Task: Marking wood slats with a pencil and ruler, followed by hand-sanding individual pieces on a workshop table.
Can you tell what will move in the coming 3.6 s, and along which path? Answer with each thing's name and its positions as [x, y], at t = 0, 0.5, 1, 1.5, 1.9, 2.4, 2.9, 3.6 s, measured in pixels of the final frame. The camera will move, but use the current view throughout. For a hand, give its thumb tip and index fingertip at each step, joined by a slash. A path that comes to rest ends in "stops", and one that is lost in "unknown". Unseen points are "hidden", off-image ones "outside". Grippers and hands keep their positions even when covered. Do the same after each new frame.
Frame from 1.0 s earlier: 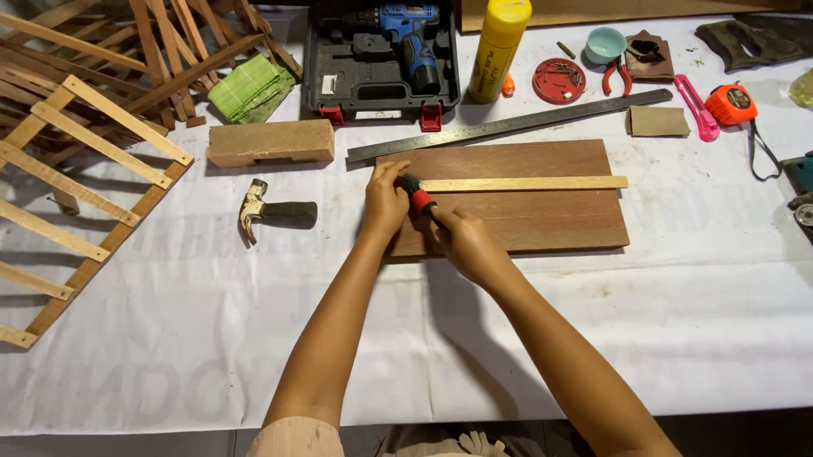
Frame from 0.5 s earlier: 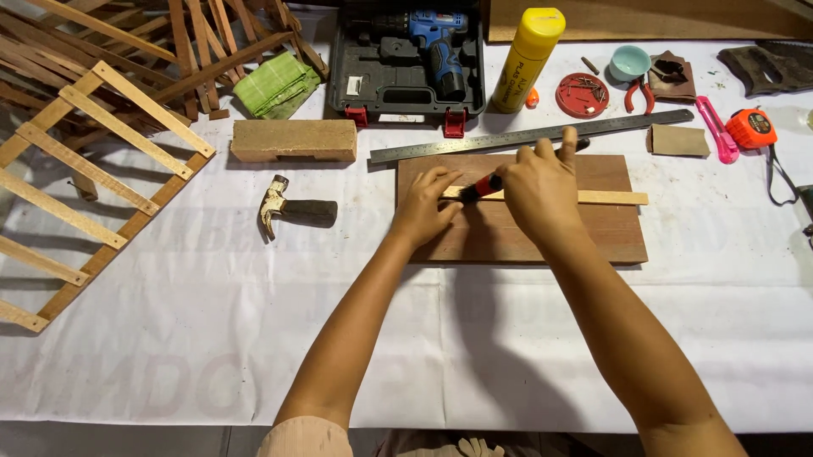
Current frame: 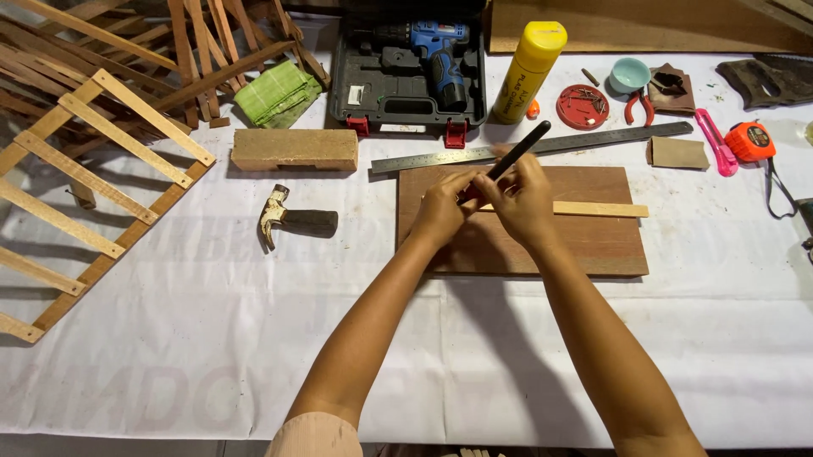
black and red brush: [502, 166] [447, 177] [435, 173] [552, 179] [589, 186] [678, 193] [674, 211] [704, 210]
left hand: [483, 200]/[480, 171] [514, 249]/[505, 215] [511, 241]/[505, 218] [469, 213]/[476, 201] [474, 209]/[474, 204] [472, 206]/[483, 201] [486, 214]/[498, 206] [586, 203]/[586, 193]
right hand: [480, 179]/[494, 153] [438, 182]/[450, 175] [419, 181]/[423, 178] [539, 173]/[543, 176] [567, 184]/[572, 185] [671, 190]/[674, 192] [649, 200]/[656, 204] [698, 207]/[702, 192]

